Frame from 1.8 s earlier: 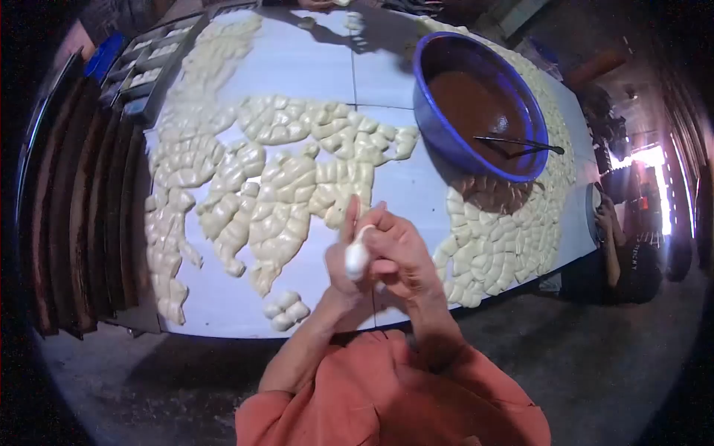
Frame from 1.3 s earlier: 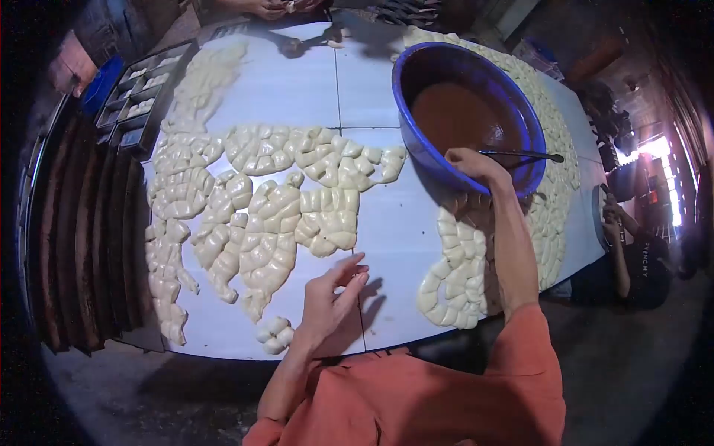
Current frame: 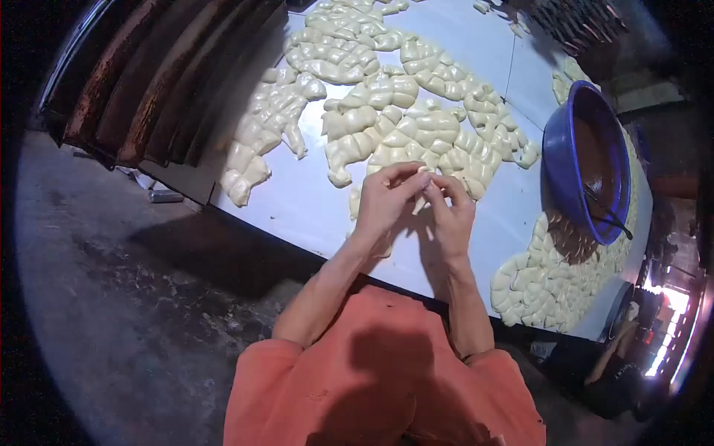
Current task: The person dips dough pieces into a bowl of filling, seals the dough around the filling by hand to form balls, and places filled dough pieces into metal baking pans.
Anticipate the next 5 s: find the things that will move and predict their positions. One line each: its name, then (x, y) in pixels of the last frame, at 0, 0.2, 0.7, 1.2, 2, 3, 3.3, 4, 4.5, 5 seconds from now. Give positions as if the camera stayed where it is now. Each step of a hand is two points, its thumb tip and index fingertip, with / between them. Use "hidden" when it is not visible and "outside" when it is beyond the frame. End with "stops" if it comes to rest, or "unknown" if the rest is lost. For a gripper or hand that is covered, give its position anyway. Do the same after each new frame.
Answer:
dough piece: (424, 187) (416, 188) (419, 204) (415, 225) hidden hidden hidden hidden hidden hidden
dough piece: hidden hidden hidden hidden hidden (272, 192) (333, 177) (515, 202) (571, 176) (559, 182)
left hand: (423, 173)/(421, 165) (414, 168)/(414, 164) (418, 197)/(427, 184) (408, 221)/(405, 205) (309, 222)/(297, 201) (252, 184)/(255, 169) (301, 204)/(286, 154) (536, 221)/(519, 157) (510, 218)/(507, 200) (540, 187)/(538, 185)
right hand: (427, 184)/(427, 172) (418, 206)/(423, 171) (427, 194)/(433, 184) (426, 236)/(429, 215) (334, 222)/(336, 199) (261, 203)/(267, 199) (337, 181)/(333, 163) (537, 192)/(530, 183) (569, 173)/(567, 171) (576, 164)/(570, 158)

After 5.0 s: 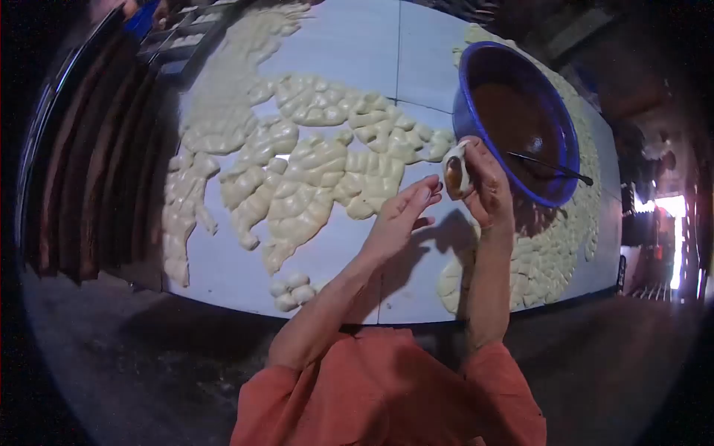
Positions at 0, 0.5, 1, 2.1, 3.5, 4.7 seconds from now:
dough piece: (456, 171) (320, 207) (301, 221) (305, 276) hidden hidden
dough piece: hidden hidden hidden hidden (184, 265) (307, 233)
left hand: (430, 187)/(436, 182) (305, 207)/(312, 198) (292, 216)/(299, 207) (307, 302)/(290, 264) (171, 271)/(168, 262) (296, 228)/(297, 223)
right hand: (470, 142)/(461, 139) (321, 216)/(321, 201) (308, 240)/(302, 209) (312, 288)/(305, 261) (179, 255)/(192, 254) (310, 221)/(311, 215)

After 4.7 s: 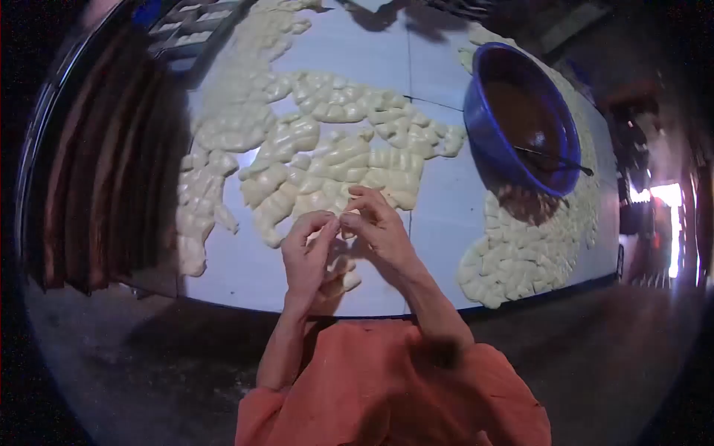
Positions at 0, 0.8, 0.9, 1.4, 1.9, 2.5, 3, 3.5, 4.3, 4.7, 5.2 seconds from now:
dough piece: (344, 226) (528, 151) (513, 156) (520, 159) (400, 192) (373, 219) (375, 223) (377, 254) hidden hidden hidden
dough piece: hidden hidden hidden hidden hidden hidden hidden hidden hidden (184, 267) (203, 246)
left hand: (333, 221)/(332, 217) (449, 214)/(443, 194) (447, 215)/(441, 198) (473, 209)/(469, 199) (374, 186)/(378, 183) (368, 195)/(368, 190) (370, 216)/(373, 203) (358, 259)/(342, 233) (234, 278)/(227, 265) (190, 273)/(186, 267) (202, 262)/(186, 242)
right hand: (347, 214)/(346, 209) (533, 137)/(531, 139) (512, 145)/(511, 145) (532, 131)/(526, 134) (407, 205)/(411, 176) (375, 224)/(370, 201) (374, 211)/(382, 201) (389, 252)/(386, 240) (250, 269)/(246, 257) (189, 276)/(184, 272) (207, 252)/(204, 239)

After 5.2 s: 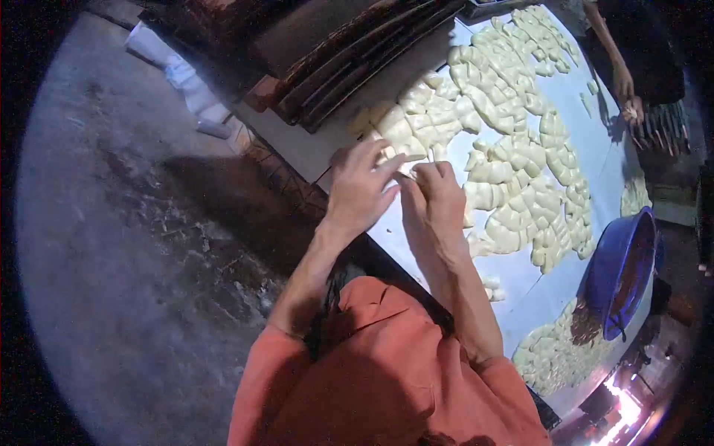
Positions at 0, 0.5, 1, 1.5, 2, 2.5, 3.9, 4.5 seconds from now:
dough piece: (411, 171) (495, 235) (533, 263) (610, 319) (607, 284) (628, 283) (540, 265) (522, 288)
left hand: (394, 183)/(397, 152) (399, 200)/(408, 177) (526, 272)/(524, 240) (578, 331)/(593, 284) (557, 317)/(563, 298) (558, 322)/(563, 304) (543, 264)/(543, 251) (527, 278)/(521, 264)
right hand: (410, 179)/(420, 166) (499, 227)/(496, 217) (535, 267)/(543, 262) (625, 315)/(622, 311) (609, 276)/(606, 272) (639, 275)/(636, 274) (537, 272)/(547, 261) (526, 293)/(534, 281)

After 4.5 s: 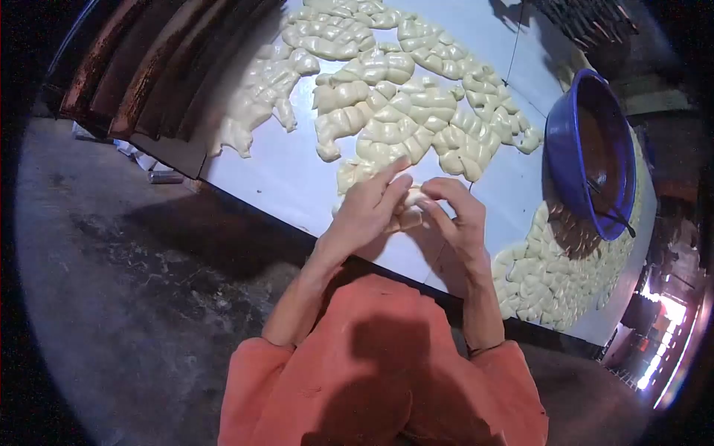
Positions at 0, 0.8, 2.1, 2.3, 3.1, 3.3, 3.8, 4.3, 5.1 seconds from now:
cluster of filled dough balls: (402, 219) (385, 215) hidden hidden hidden hidden hidden hidden hidden
left hand: (406, 182)/(405, 171) (371, 248)/(368, 188) unknown
right hand: (422, 202)/(426, 183) (405, 243)/(416, 184) unknown

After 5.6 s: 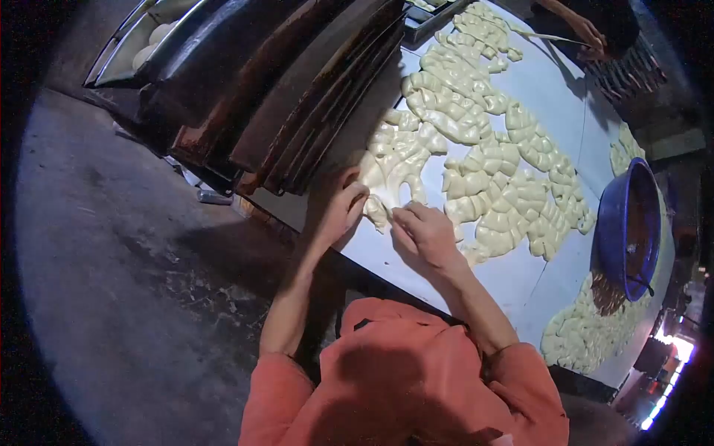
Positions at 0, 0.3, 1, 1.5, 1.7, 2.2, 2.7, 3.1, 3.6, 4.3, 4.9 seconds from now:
dough piece: hidden hidden hidden (388, 192) (386, 197) (397, 206) (415, 220) (405, 207) (406, 209) (483, 239) (567, 289)
left hand: (368, 195)/(364, 185) (398, 205)/(388, 184) (375, 218)/(373, 206) (373, 228)/(371, 206) (369, 197)/(369, 175) (391, 191)/(406, 185) (383, 182)/(393, 171) (379, 208)/(390, 175) (386, 213)/(392, 202) (474, 242)/(473, 240) (570, 299)/(571, 256)
right hand: (399, 221)/(397, 211) (414, 193)/(414, 179) (421, 178)/(426, 168) (389, 198)/(394, 198) (401, 186)/(405, 181) (400, 193)/(410, 191) (403, 220)/(413, 209) (405, 203)/(404, 201) (397, 213)/(397, 208) (492, 240)/(501, 215) (570, 286)/(572, 275)

